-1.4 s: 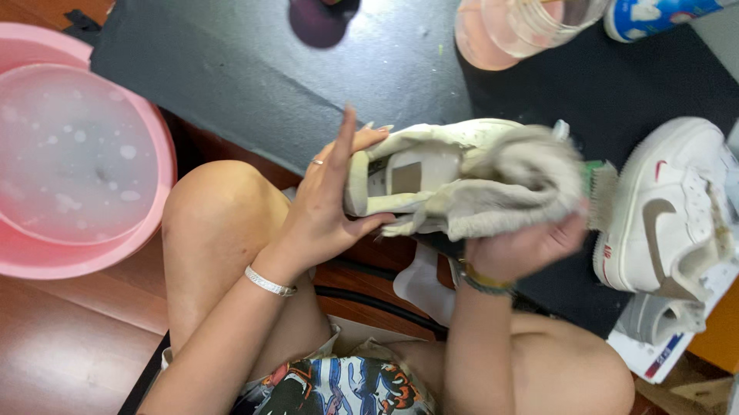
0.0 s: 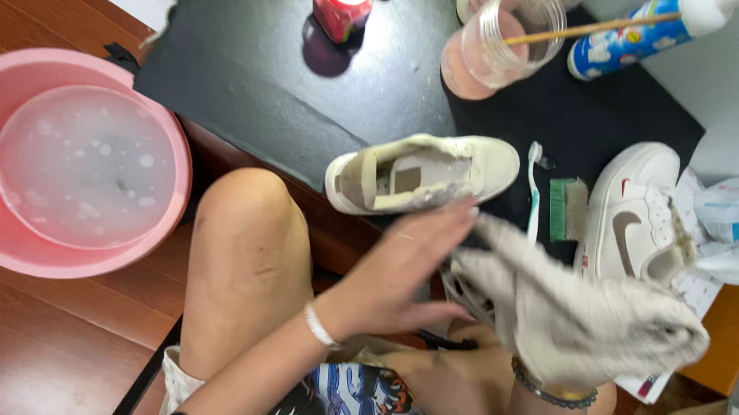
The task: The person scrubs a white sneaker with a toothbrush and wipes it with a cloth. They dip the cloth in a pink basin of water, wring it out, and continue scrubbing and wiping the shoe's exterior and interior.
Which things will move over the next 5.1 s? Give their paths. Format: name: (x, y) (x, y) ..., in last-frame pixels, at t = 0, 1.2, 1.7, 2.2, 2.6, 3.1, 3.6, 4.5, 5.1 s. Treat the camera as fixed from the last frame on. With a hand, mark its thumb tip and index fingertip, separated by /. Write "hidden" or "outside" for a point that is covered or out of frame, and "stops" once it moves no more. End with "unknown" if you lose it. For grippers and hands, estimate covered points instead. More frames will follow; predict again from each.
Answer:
white sneaker with brown swoosh: (421, 175) (442, 181) (434, 186) (429, 192) (426, 188) (424, 184) stops
off-white wiping cloth: (572, 311) (543, 166) (506, 171) (525, 271) (510, 222) (485, 200) (496, 188) (535, 194) (522, 190)
left hand: (455, 307)/(465, 211) (392, 240)/(358, 111) (391, 211)/(354, 111) (374, 214)/(378, 98) (365, 203)/(399, 87) (366, 197)/(395, 87) (364, 202)/(396, 91) (371, 198)/(393, 108) (374, 204)/(384, 103)
right hand: (608, 277)/(606, 260) (534, 171)/(556, 153) (482, 202)/(491, 184) (566, 295)/(564, 267) (557, 246)/(533, 215) (502, 185)/(494, 204) (480, 214)/(505, 186) (551, 196)/(532, 175) (549, 174)/(526, 171)

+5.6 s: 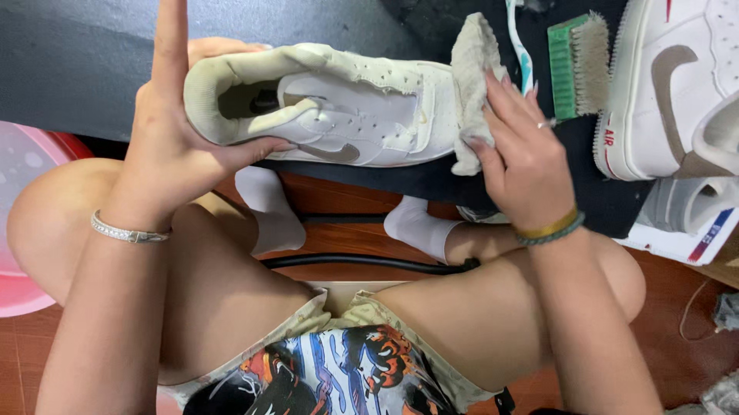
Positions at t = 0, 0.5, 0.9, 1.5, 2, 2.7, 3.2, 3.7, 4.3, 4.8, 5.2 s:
white sneaker with brown swoosh: (335, 106) (322, 127) (322, 127) (322, 127) (322, 127) (412, 124) (408, 106) (392, 156) (408, 167) (453, 143) (462, 141)
off-white wiping cloth: (476, 92) (612, 174) (668, 185) (500, 203) outside (273, 94) (287, 184) (228, 80) (226, 96) (261, 77) (279, 57)
left hand: (288, 143)/outside (301, 193)/outside (518, 275)/(521, 187) (458, 244)/(470, 162) outside (300, 166)/(308, 115) (314, 261)/(327, 233) (219, 130)/(226, 72) (216, 70)/(198, 46) (224, 70)/(246, 56) (309, 101)/(330, 78)
right hand: (472, 133)/(474, 98) (706, 203)/(672, 175) outside (564, 280)/(562, 166) (281, 225)/(302, 166) (384, 249)/(435, 213) (399, 238)/(441, 203) (450, 284)/(466, 240) (456, 256)/(507, 243) (539, 184)/(563, 151) (540, 181)/(562, 142)

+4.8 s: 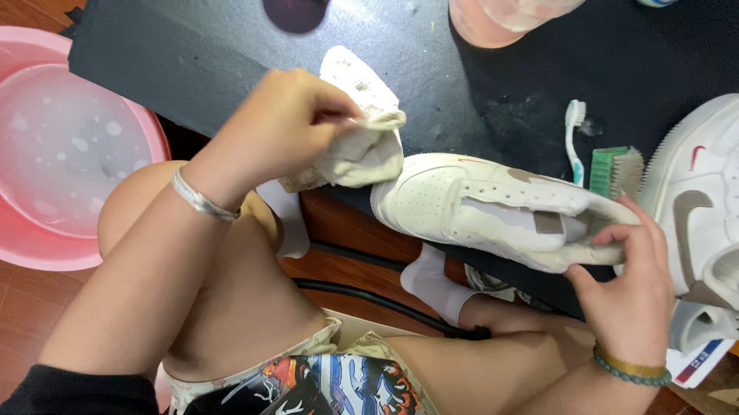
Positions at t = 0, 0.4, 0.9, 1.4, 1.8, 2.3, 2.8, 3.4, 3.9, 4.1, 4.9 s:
white sneaker with brown swoosh: (502, 213) (511, 205) (511, 203) (510, 200) (499, 188) (514, 167) (523, 166) (515, 173) (517, 167) (517, 167) (523, 173)
off-white wiping cloth: (360, 129) (388, 121) (403, 139) (401, 146) (412, 104) (344, 75) (393, 128) (401, 135) (394, 136) (396, 146) (363, 84)
left hand: (333, 118)/(353, 111) (403, 160)/(424, 146) (408, 194)/(435, 187) (431, 193)/(434, 135) (406, 116)/(406, 107) (343, 64)/(336, 42) (400, 125)/(408, 88) (390, 181)/(428, 100) (383, 145)/(402, 124) (381, 158)/(395, 139) (367, 47)/(369, 42)
right hand: (574, 267)/(603, 243) (576, 264)/(603, 235) (575, 259)/(598, 232) (581, 254)/(605, 232) (574, 245)/(609, 228) (570, 235)/(614, 234) (568, 232)/(615, 230) (565, 235)/(609, 229) (561, 236)/(608, 229) (564, 235)/(610, 232) (571, 237)/(617, 238)

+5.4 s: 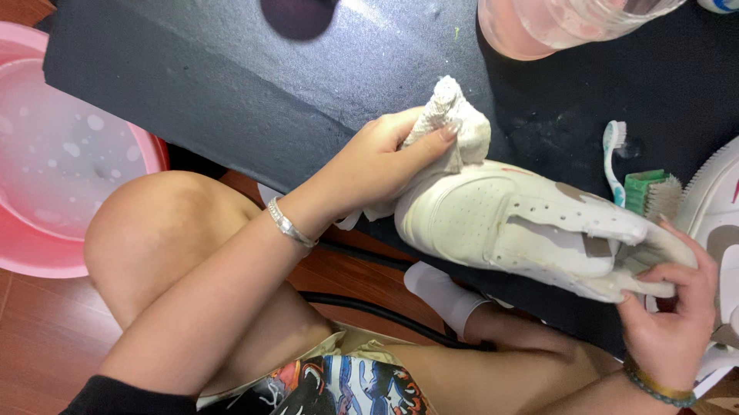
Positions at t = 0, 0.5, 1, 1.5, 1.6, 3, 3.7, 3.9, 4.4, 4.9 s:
white sneaker with brown swoosh: (537, 231) (532, 273) (528, 286) (516, 285) (520, 287) (545, 250) (552, 245) (551, 241) (546, 239) (554, 248)
off-white wiping cloth: (445, 138) (440, 201) (439, 211) (441, 228) (444, 232) (389, 259) (438, 257) (439, 253) (438, 251) (443, 256)
white and teal toothbrush: (612, 167) (612, 167) (612, 167) (612, 167) (612, 167) (632, 245) (495, 332) (490, 312) (469, 321) (463, 337)
left hand: (445, 142)/(452, 142) (451, 172)/(468, 179) (459, 195)/(473, 194) (472, 222)/(474, 222) (472, 220)/(479, 219) (404, 343)/(400, 227) (451, 307)/(454, 226) (449, 300)/(450, 227) (445, 293)/(449, 223) (439, 298)/(452, 226)
right hand: (616, 284)/(649, 274) (609, 307)/(635, 314) (595, 310)/(624, 329) (580, 299)/(606, 321) (582, 291)/(608, 316) (625, 250)/(642, 237) (456, 335)/(455, 330) (445, 329)/(450, 330) (430, 336)/(440, 346) (438, 357)/(444, 358)

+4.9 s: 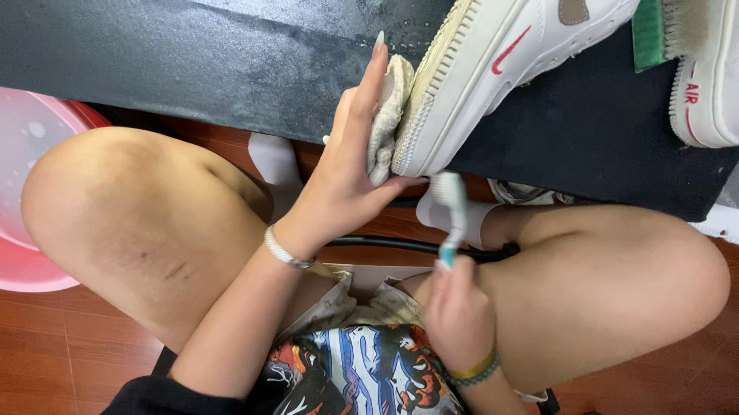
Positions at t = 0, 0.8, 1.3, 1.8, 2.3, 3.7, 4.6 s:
white sneaker with brown swoosh: (508, 52) (490, 53) (519, 39) (545, 27) (533, 13) outside (652, 159)
off-white wiping cloth: (390, 118) (447, 164) (405, 227) (326, 69) outside outside hidden
white and teal toothbrush: (453, 221) outside outside outside outside hidden hidden
left hand: (411, 181)/(377, 61) (447, 219)/(464, 159) (396, 294)/(408, 230) (316, 114)/outside (383, 32)/outside (396, 39)/outside unknown
right hand: (443, 263)/(451, 264) outside unknown

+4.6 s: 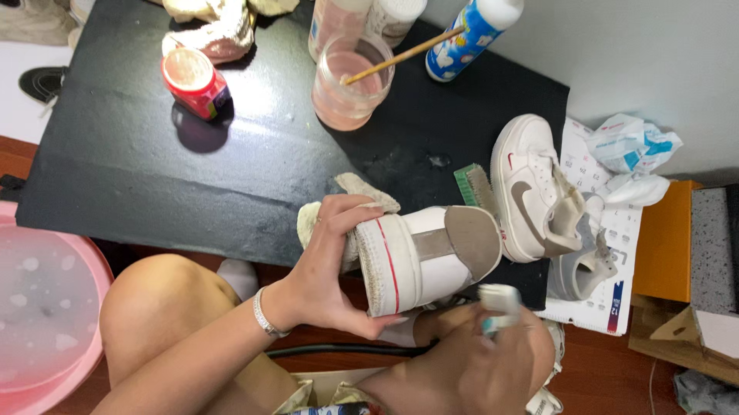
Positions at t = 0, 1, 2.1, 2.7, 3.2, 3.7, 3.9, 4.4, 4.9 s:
white and teal toothbrush: (494, 314) (433, 319) (434, 327) (456, 324) (438, 336) (456, 315) (455, 314) (435, 324) (423, 327)
left hand: (393, 317)/(375, 212) (399, 315)/(366, 224) (402, 319)/(362, 223) (402, 322)/(360, 226) (398, 314)/(358, 220) (401, 318)/(359, 223) (405, 324)/(361, 223) (409, 316)/(363, 217) (411, 336)/(371, 229)
right hand: (474, 310)/(496, 316) (473, 342)/(479, 318) (456, 354)/(467, 331) (452, 350)/(458, 332) (435, 368)/(436, 355) (453, 344)/(456, 332) (451, 345)/(454, 334) (436, 355)/(438, 346) (460, 344)/(465, 329)

